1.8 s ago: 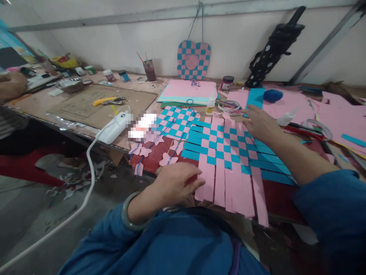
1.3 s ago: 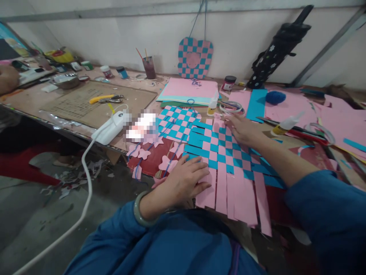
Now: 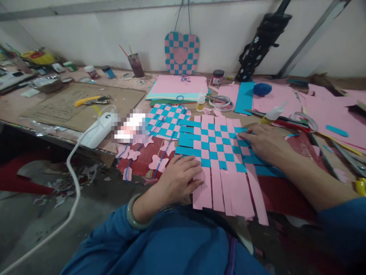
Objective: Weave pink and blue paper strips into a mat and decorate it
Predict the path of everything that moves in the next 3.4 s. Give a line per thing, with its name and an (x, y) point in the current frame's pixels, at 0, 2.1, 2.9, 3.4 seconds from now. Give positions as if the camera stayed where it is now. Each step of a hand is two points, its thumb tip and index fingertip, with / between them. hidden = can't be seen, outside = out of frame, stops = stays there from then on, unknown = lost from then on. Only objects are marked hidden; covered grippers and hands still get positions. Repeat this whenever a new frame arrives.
pink and blue woven paper mat with loose strip ends: (222, 151) (222, 152) (245, 147) (268, 124)
left hand: (202, 179)/(203, 171) (188, 203)/(189, 205) (226, 128)/(227, 141) (237, 118)/(240, 142)

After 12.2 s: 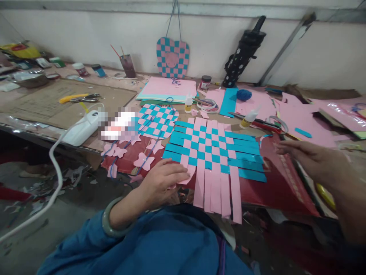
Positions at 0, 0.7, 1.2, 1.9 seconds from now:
left hand: (177, 180)/(189, 178) (225, 168)/(213, 129) (207, 126)/(208, 146) (264, 185)/(263, 137)

